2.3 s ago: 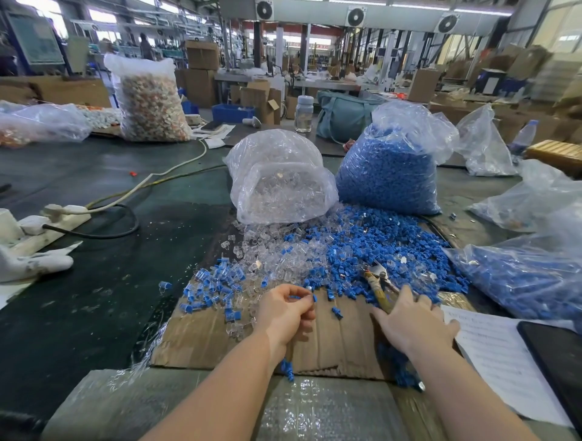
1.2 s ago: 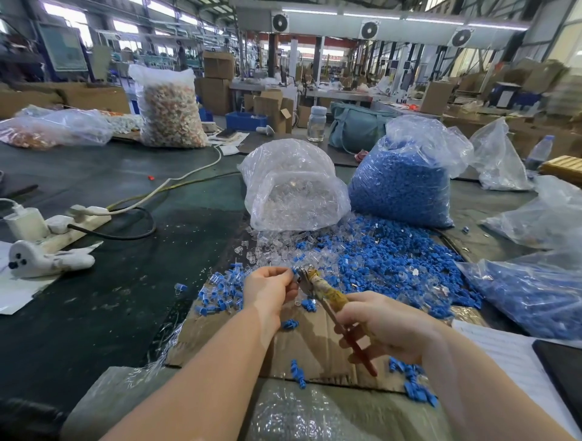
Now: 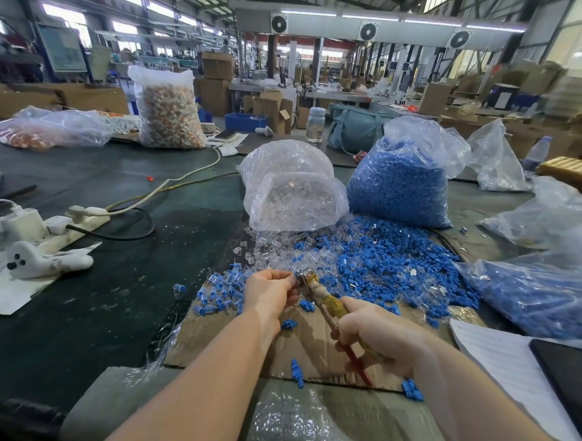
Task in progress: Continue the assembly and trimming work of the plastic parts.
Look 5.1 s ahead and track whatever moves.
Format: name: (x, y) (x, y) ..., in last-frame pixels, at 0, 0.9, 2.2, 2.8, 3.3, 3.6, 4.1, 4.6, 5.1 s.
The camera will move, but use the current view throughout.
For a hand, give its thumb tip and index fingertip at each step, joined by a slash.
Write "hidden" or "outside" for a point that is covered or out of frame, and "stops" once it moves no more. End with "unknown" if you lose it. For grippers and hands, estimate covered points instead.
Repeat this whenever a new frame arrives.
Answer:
pliers with yellow and red handles: (333, 311) (379, 303) (399, 318) stops
small blue and clear plastic part: (298, 277) (256, 273) hidden hidden hidden hidden hidden hidden hidden
left hand: (292, 280)/(294, 276) (256, 281)/(247, 266) (309, 314)/(313, 309) (315, 320)/(315, 310) (311, 315)/(313, 309) (308, 313)/(311, 305) (306, 316)/(310, 310) (311, 325)/(312, 299) (307, 315)/(311, 314)
right hand: (341, 343)/(332, 327) (372, 314)/(391, 293) (344, 295)/(341, 294) (314, 317)/(311, 312) (329, 316)/(320, 301) (342, 312)/(343, 306) (333, 310)/(325, 306) (330, 315)/(328, 314) (322, 317)/(325, 322)

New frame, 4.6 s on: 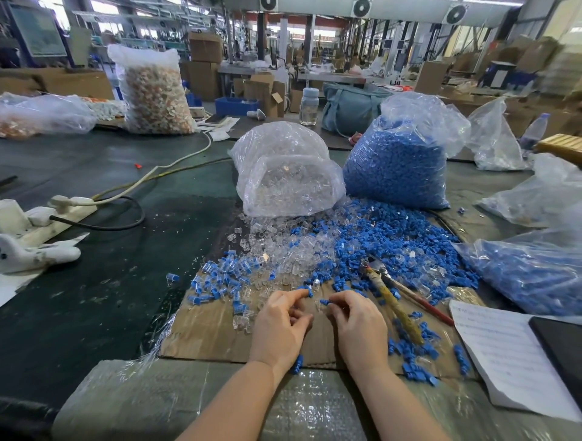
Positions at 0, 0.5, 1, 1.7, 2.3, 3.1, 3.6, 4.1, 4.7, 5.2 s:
pliers with yellow and red handles: (399, 303) (399, 303) (399, 303) (399, 303) (399, 303) (399, 303) (399, 303) (388, 287) (331, 285) (323, 286)
small blue plastic part: (324, 302) (318, 302) (319, 302) (313, 309) (314, 311) (312, 310) (311, 310) (309, 303) (296, 256) (288, 256)
left hand: (310, 311)/(311, 285) (306, 302)/(311, 301) (300, 299)/(306, 296) (304, 303)/(313, 297) (310, 312)/(320, 306) (307, 306)/(317, 303) (308, 306)/(314, 303) (306, 300)/(310, 296) (290, 260)/(292, 255) (282, 258)/(284, 252)
right hand: (330, 301)/(327, 300) (322, 303)/(324, 308) (323, 303)/(326, 309) (318, 309)/(322, 315) (314, 313)/(321, 320) (310, 312)/(308, 302) (321, 308)/(323, 294) (380, 295)/(406, 278) (327, 282)/(330, 297) (324, 314)/(321, 301)

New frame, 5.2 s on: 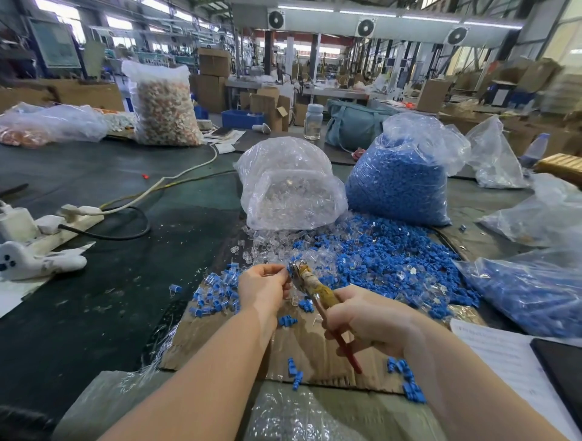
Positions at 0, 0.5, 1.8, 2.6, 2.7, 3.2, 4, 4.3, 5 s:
pliers with yellow and red handles: (324, 302) (326, 303) (392, 303) (405, 315) stops
left hand: (283, 272)/(286, 266) (285, 270)/(289, 266) (288, 297)/(289, 281) (314, 312)/(315, 298) (316, 313)/(319, 293) (316, 317)/(316, 306) (304, 309)/(308, 300) (304, 308)/(308, 308) (305, 314)/(310, 314)
right hand: (324, 329)/(322, 317) (337, 332)/(327, 319) (377, 306)/(406, 294) (329, 305)/(322, 296) (330, 307)/(322, 301) (330, 310)/(329, 312) (329, 315)/(326, 314) (322, 314)/(325, 318) (314, 320)/(320, 328)

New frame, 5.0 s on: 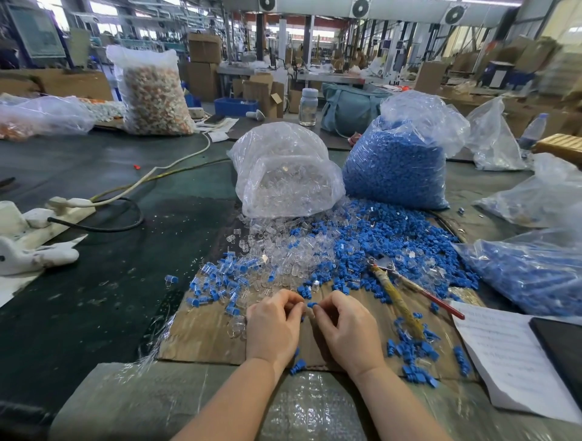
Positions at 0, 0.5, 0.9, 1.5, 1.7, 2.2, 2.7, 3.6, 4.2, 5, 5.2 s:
pliers with yellow and red handles: (405, 299) (405, 299) (405, 299) (405, 299) (405, 299) (405, 299) (394, 287) (331, 292) stops
small blue plastic part: (311, 305) (311, 306) (310, 307) (311, 306) (310, 307) (310, 308) (309, 291) (295, 261) (296, 257) (299, 262) (298, 261)
left hand: (303, 301)/(308, 300) (303, 302)/(309, 300) (303, 303)/(311, 295) (303, 303)/(312, 298) (304, 302)/(312, 298) (310, 305)/(312, 302) (309, 293)/(311, 289) (292, 262)/(293, 258) (292, 259)/(293, 256) (294, 263)/(295, 259) (292, 265)/(294, 260)
right hand: (313, 307)/(319, 315) (306, 311)/(313, 305) (308, 310)/(308, 304) (307, 310)/(303, 299) (306, 309)/(304, 301) (327, 302)/(328, 287) (386, 288)/(413, 282) (327, 301)/(330, 308) (348, 324)/(335, 309) (350, 320)/(334, 309) (353, 319)/(336, 306)

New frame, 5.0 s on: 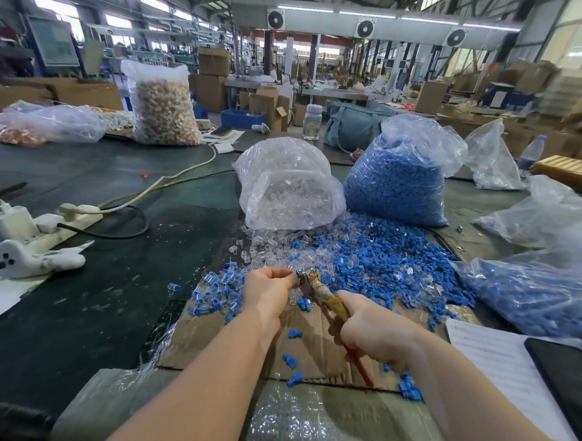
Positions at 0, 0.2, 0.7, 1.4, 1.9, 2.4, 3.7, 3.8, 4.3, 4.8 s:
pliers with yellow and red handles: (332, 307) (333, 306) (374, 292) (389, 298) (401, 313) stops
left hand: (294, 275)/(296, 272) (292, 277)/(295, 272) (266, 285)/(266, 277) (299, 306)/(304, 283) (306, 311)/(310, 295) (309, 314)/(314, 304) (309, 312)/(312, 306) (310, 312)/(313, 306) (313, 315)/(315, 300) (304, 311)/(307, 306)
right hand: (347, 334)/(332, 322) (350, 332)/(334, 319) (365, 311)/(380, 284) (377, 299)/(401, 286) (359, 298)/(345, 279) (333, 317)/(327, 313) (322, 316)/(315, 304) (324, 318)/(319, 311) (316, 320)/(312, 313) (323, 337)/(319, 327)

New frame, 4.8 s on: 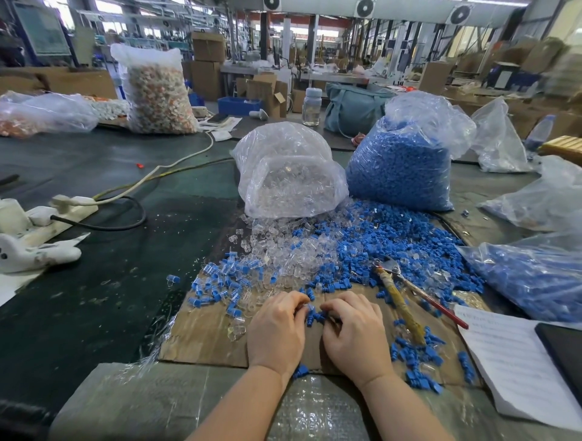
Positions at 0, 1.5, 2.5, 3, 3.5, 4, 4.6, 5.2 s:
pliers with yellow and red handles: (408, 303) (408, 303) (408, 303) (408, 303) (408, 303) (408, 303) (399, 288) (331, 281)
small blue plastic part: hidden hidden (319, 305) (319, 307) (318, 307) (316, 307) (310, 286) (293, 249)
left hand: (308, 300)/(311, 295) (285, 261)/(288, 258) (311, 302)/(316, 298) (313, 305)/(320, 302) (311, 302)/(318, 300) (314, 304)/(314, 301) (308, 286)/(307, 282) (289, 255)/(288, 251)
right hand: (327, 326)/(323, 316) (313, 317)/(308, 297) (324, 309)/(327, 314) (319, 312)/(326, 317) (319, 313)/(315, 299) (323, 310)/(327, 292) (398, 296)/(419, 288) (329, 277)/(327, 291)

